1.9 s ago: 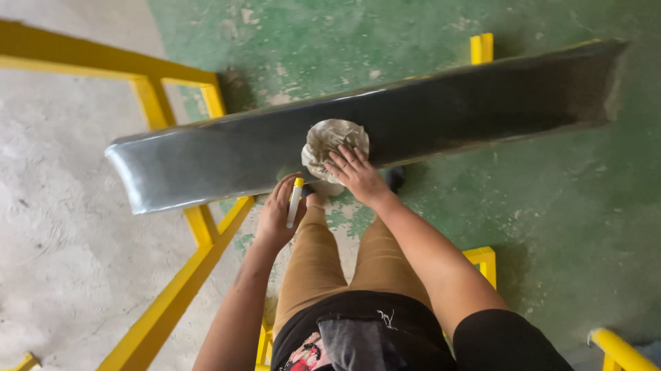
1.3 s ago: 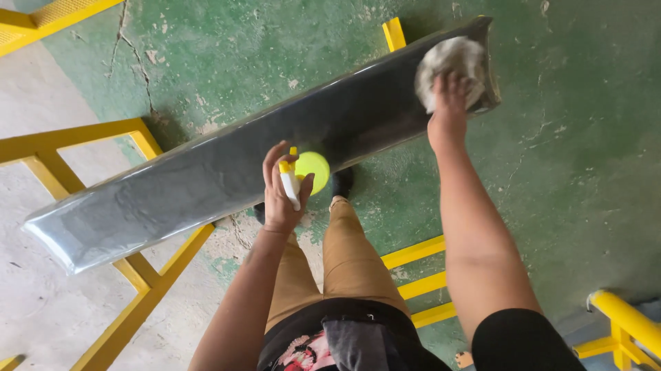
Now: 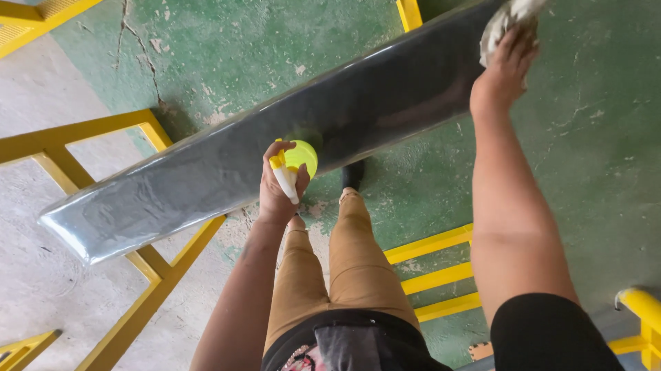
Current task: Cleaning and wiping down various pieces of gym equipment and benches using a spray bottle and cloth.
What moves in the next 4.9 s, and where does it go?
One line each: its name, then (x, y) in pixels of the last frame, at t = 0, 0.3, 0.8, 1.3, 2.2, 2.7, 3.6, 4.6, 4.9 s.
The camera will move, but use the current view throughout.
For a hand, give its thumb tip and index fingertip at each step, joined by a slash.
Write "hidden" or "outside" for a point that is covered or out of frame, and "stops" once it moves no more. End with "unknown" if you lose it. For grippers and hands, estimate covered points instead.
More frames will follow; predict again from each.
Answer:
yellow-green spray bottle with white trigger head: (293, 167) (289, 184) (210, 263) (158, 292) (124, 284) (44, 296) (42, 274) (30, 275) outside
off-white cleaning cloth: (506, 29) (480, 94) (302, 181) (157, 242) (113, 224) (52, 200) (13, 184) outside outside
left hand: (305, 168)/(284, 144) (299, 187)/(283, 163) (217, 260)/(207, 239) (170, 295)/(150, 275) (125, 279)/(100, 273) (43, 288)/(18, 289) (45, 267)/(23, 264) (30, 269)/(4, 260) outside
right hand: (497, 65)/(515, 22) (448, 119)/(477, 91) (288, 193)/(309, 178) (176, 244)/(173, 233) (104, 216)/(110, 218) (44, 195)/(44, 188) (18, 172)/(7, 183) outside outside

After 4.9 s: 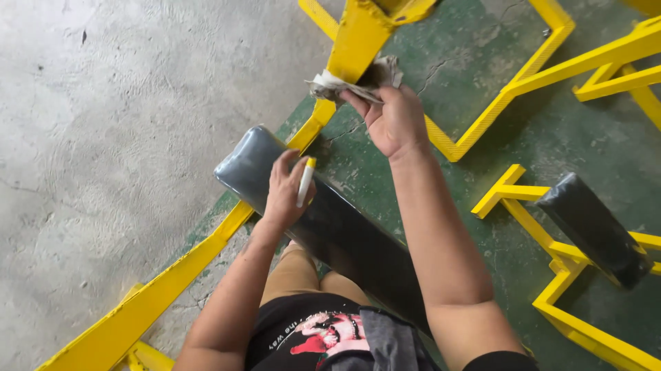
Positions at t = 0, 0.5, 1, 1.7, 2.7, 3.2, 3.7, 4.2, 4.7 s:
yellow-green spray bottle with white trigger head: (306, 183) (297, 159) (281, 158) (293, 182) (363, 272) (435, 366) outside outside outside
off-white cleaning cloth: (351, 86) (456, 28) outside (352, 112) (432, 238) (475, 366) outside outside outside
left hand: (310, 185)/(309, 160) (305, 152)/(308, 120) (290, 150)/(294, 113) (303, 175)/(309, 148) (369, 264)/(389, 253) (441, 370)/(457, 362) outside outside outside
right hand: (377, 85)/(365, 64) (473, 46)/(455, 17) (335, 2)/outside (365, 143)/(357, 126) (443, 265)/(436, 239) outside/(476, 354) outside outside outside

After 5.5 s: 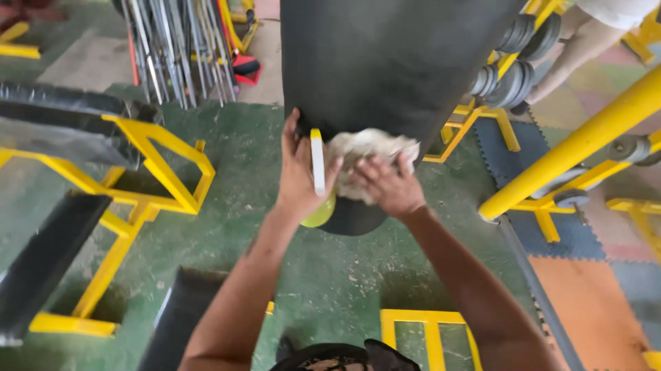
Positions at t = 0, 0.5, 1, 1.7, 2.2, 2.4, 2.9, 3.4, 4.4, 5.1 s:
yellow-green spray bottle with white trigger head: (318, 185) (313, 184) (327, 190) (361, 209) (378, 204) (370, 203) (344, 184) (358, 200) (348, 206) (357, 209)
off-white cleaning cloth: (370, 159) (362, 76) outside (387, 142) (435, 77) (456, 48) outside (418, 123) (434, 171) (462, 98)
left hand: (339, 161)/(324, 149) (333, 168)/(320, 155) (346, 174)/(334, 162) (372, 183)/(368, 168) (383, 178)/(371, 170) (374, 177)/(363, 171) (353, 167)/(333, 161) (363, 173)/(350, 167) (355, 177)/(323, 158) (364, 180)/(334, 172)
right hand: (372, 179)/(354, 162) outside outside (398, 158)/(380, 129) unknown

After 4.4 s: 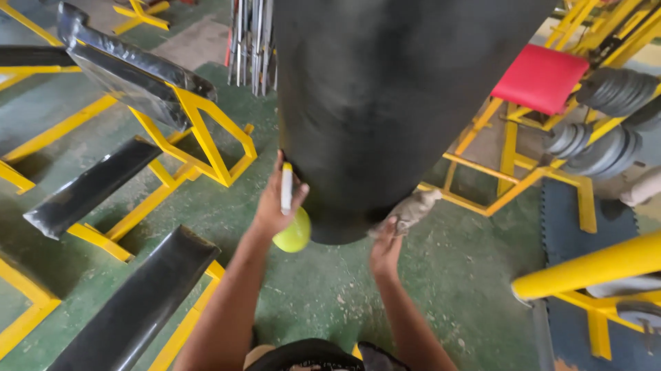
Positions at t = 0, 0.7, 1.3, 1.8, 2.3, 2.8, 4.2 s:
yellow-green spray bottle with white trigger head: (290, 214) (284, 218) (293, 216) (295, 201) (297, 205) (282, 217) (179, 293)
off-white cleaning cloth: (409, 211) (445, 140) (417, 79) (396, 175) (414, 147) (376, 239) (187, 242)
left hand: (305, 187)/(283, 160) (300, 191)/(275, 175) (311, 195)/(273, 177) (315, 181)/(286, 170) (317, 180)/(284, 169) (294, 189)/(271, 172) (192, 279)/(185, 262)
right hand: (392, 218)/(401, 204) (436, 150)/(431, 130) (394, 121)/(416, 78) (400, 166)/(400, 155) (387, 177)/(408, 156) (389, 227)/(386, 214) (203, 224)/(187, 221)

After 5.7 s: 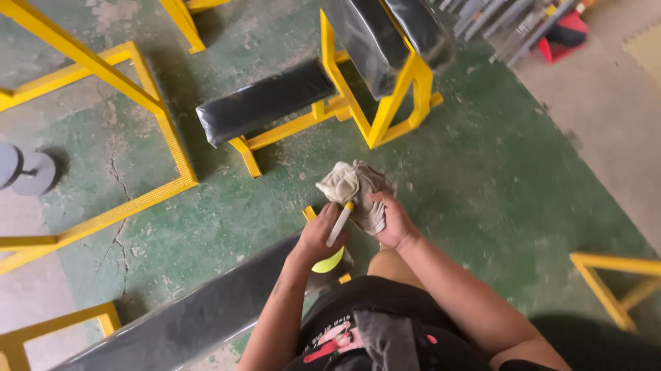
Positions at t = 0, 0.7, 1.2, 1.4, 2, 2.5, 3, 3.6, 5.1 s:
yellow-green spray bottle with white trigger head: (333, 241) (416, 76) (411, 75) (408, 78) (403, 69) (411, 64) (417, 47) (423, 43) (412, 60)
off-white cleaning cloth: (356, 192) (422, 1) outside outside outside outside outside outside (441, 27)
left hand: (347, 234)/(342, 205) (420, 76)/(418, 57) (420, 69)/(418, 48) (419, 70)/(417, 51) (416, 63)/(414, 39) (424, 49)/(407, 40) (437, 30)/(408, 29) (448, 30)/(413, 25) (433, 47)/(407, 37)
right hand: (374, 194)/(356, 185) (419, 30)/(417, 3) (388, 3)/outside (403, 11)/outside (413, 20)/(400, 7) outside outside outside (451, 41)/(445, 42)

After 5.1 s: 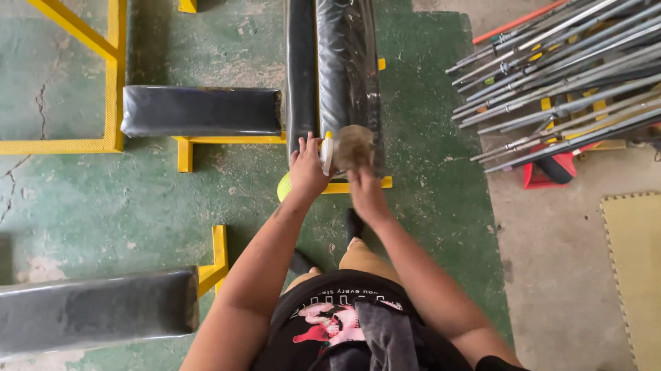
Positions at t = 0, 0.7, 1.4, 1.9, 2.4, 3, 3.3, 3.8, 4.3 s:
yellow-green spray bottle with white trigger head: (312, 167) (311, 164) (315, 193) (291, 186) (236, 191) (241, 184) (273, 170) (313, 161) (307, 168)
off-white cleaning cloth: (353, 148) (328, 75) (281, 132) (284, 123) (293, 63) (291, 163) (294, 141) (325, 94) (321, 116)
left hand: (339, 164)/(318, 139) (344, 163)/(319, 141) (312, 175)/(294, 174) (287, 180)/(276, 170) (240, 186)/(224, 174) (252, 179)/(234, 162) (281, 162)/(265, 148) (326, 150)/(308, 134) (316, 150)/(305, 142)
right hand: (353, 170)/(354, 164) (325, 94)/(319, 71) (290, 134)/(281, 134) (282, 134)/(286, 135) (286, 91)/(292, 84) (302, 186)/(304, 184) (302, 151)/(297, 154) (346, 97)/(330, 95) (331, 122)/(319, 117)

